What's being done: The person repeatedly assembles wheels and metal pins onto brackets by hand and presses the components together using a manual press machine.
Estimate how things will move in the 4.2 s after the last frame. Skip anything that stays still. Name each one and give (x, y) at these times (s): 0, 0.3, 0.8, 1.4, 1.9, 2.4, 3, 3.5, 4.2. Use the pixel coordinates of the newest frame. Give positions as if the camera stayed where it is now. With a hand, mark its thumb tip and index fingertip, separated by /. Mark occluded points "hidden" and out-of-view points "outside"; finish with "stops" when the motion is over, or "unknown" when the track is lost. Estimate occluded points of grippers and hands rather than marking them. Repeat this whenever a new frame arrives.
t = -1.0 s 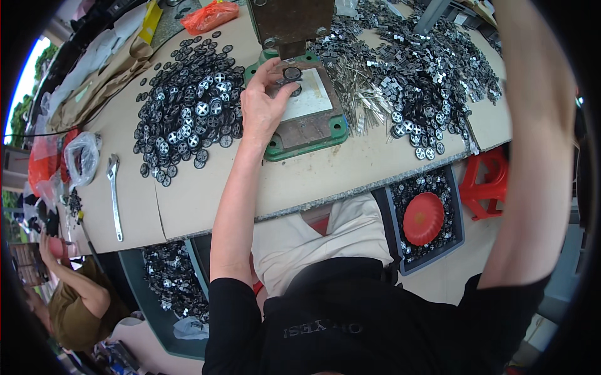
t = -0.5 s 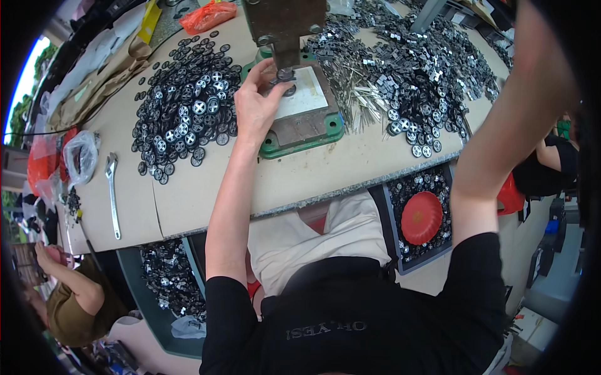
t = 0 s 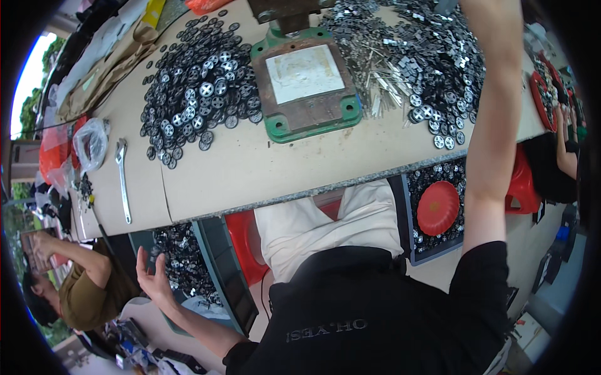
small black and silver wheel: hidden hidden (215, 136) (318, 150) (339, 157) (342, 158) (335, 155) (326, 155) (342, 162)
thin metal pin: hidden hidden hidden (376, 121) (347, 145) (346, 146) (345, 148) (338, 147) (358, 157)
small black and silver bracket: hidden hidden hidden hidden hidden hidden (405, 64) (371, 138) (373, 140)
left hand: (156, 250)/(140, 242) (185, 166)/(177, 160) (222, 136)/(215, 134) (312, 149)/(318, 134) (335, 159)/(340, 141) (339, 163)/(343, 146) (331, 158)/(337, 141) (324, 160)/(325, 142) (341, 167)/(342, 148)
right hand: outside (383, 88)/(383, 81) (382, 101)/(386, 97) (381, 119)/(386, 119) (355, 143)/(351, 135) (352, 160)/(352, 153) (395, 72)/(402, 59) (386, 146)/(390, 140) (386, 140)/(375, 136)

